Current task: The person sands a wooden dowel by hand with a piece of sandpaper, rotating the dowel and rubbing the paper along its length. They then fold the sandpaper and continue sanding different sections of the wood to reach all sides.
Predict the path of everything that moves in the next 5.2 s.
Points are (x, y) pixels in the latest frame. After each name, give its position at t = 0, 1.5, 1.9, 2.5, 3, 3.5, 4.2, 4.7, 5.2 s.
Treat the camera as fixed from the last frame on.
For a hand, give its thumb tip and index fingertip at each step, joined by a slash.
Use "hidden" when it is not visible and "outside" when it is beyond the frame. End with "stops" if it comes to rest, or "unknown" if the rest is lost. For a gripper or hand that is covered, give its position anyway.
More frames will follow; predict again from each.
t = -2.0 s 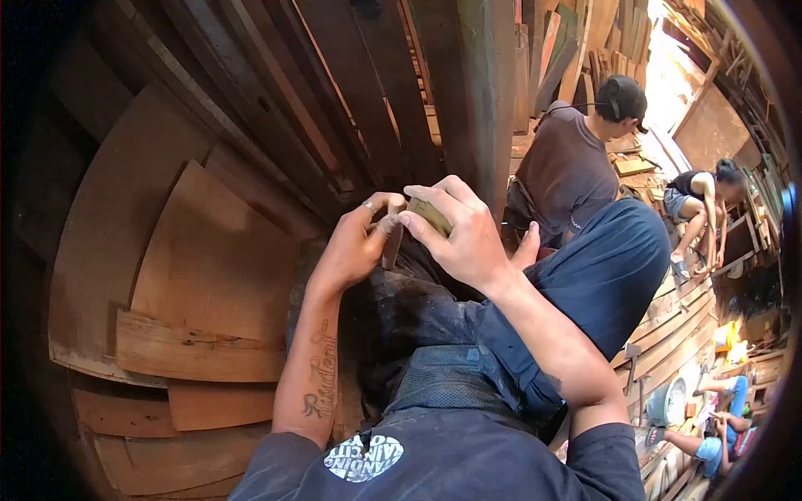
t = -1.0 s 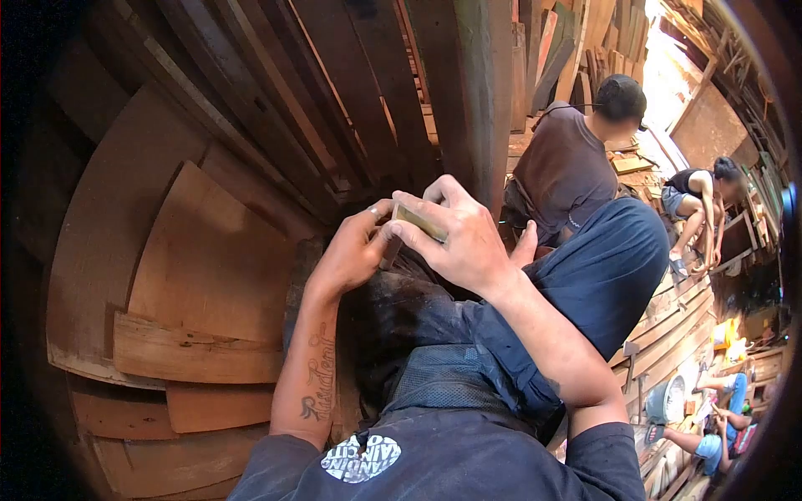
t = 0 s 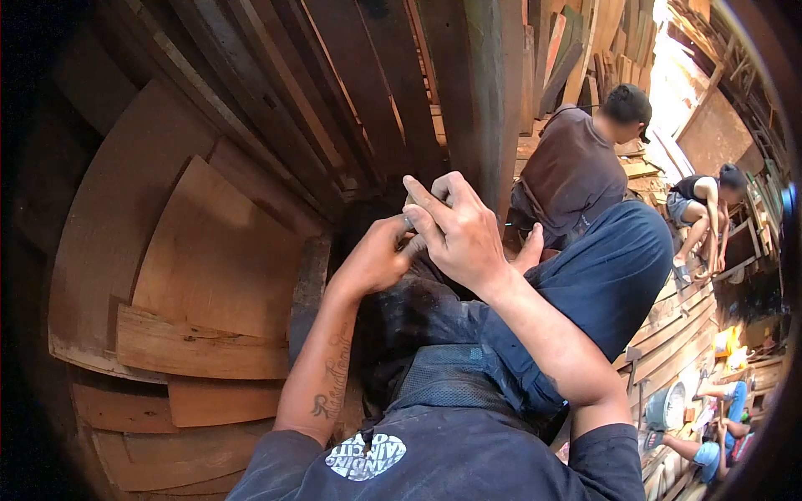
short wooden dowel: (412, 247) (399, 239) (399, 240) (391, 232) (395, 233) (392, 235) (397, 241) (400, 236) (405, 227)
folded piece of sandpaper: (419, 213) (420, 217) (419, 214) (424, 214) (426, 213) (425, 216) (423, 218) (421, 215) (431, 195)
left hand: (422, 233)/(423, 225) (412, 224)/(413, 215) (410, 223)/(412, 211) (398, 205)/(401, 194) (400, 215)/(400, 195) (395, 213)/(402, 193) (404, 222)/(408, 199) (413, 223)/(415, 204) (413, 221)/(416, 204)
right hand: (408, 212)/(409, 181) (404, 216)/(406, 185) (405, 214)/(407, 182) (405, 217)/(412, 179) (410, 222)/(419, 181) (410, 223)/(416, 187) (407, 226)/(413, 187) (413, 216)/(414, 184) (427, 199)/(424, 168)

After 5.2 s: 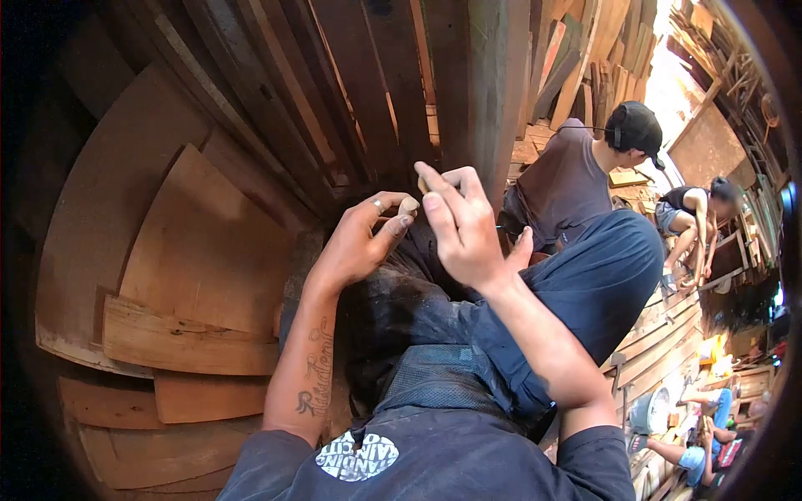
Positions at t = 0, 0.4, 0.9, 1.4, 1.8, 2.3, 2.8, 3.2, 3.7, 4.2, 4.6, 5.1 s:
folded piece of sandpaper: (430, 194) (421, 205) (428, 193) (427, 197) (418, 197) (420, 200) stops
right hand: (426, 198)/(424, 167) (409, 210)/(407, 177) (420, 199)/(419, 171) (418, 201)/(414, 175) (416, 205)/(407, 181) (415, 209)/(405, 182) (417, 211)/(413, 182) (415, 210)/(412, 180) (413, 215)/(409, 183) (411, 219)/(409, 186) (417, 209)/(417, 176) (412, 215)/(412, 181)

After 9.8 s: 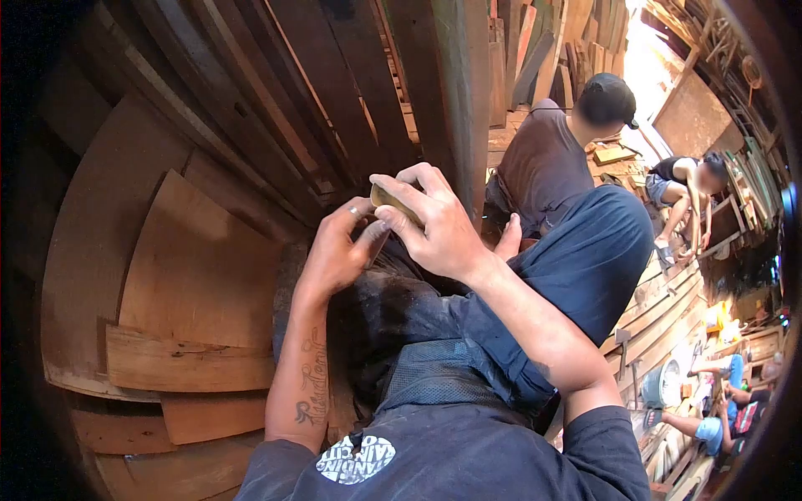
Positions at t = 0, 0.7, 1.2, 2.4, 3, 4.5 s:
short wooden dowel: (373, 239) (371, 234) (372, 232) (372, 224) stops
right hand: (381, 213)/(379, 179) (386, 214)/(378, 181) (389, 208)/(384, 179) (397, 200)/(389, 173) stops

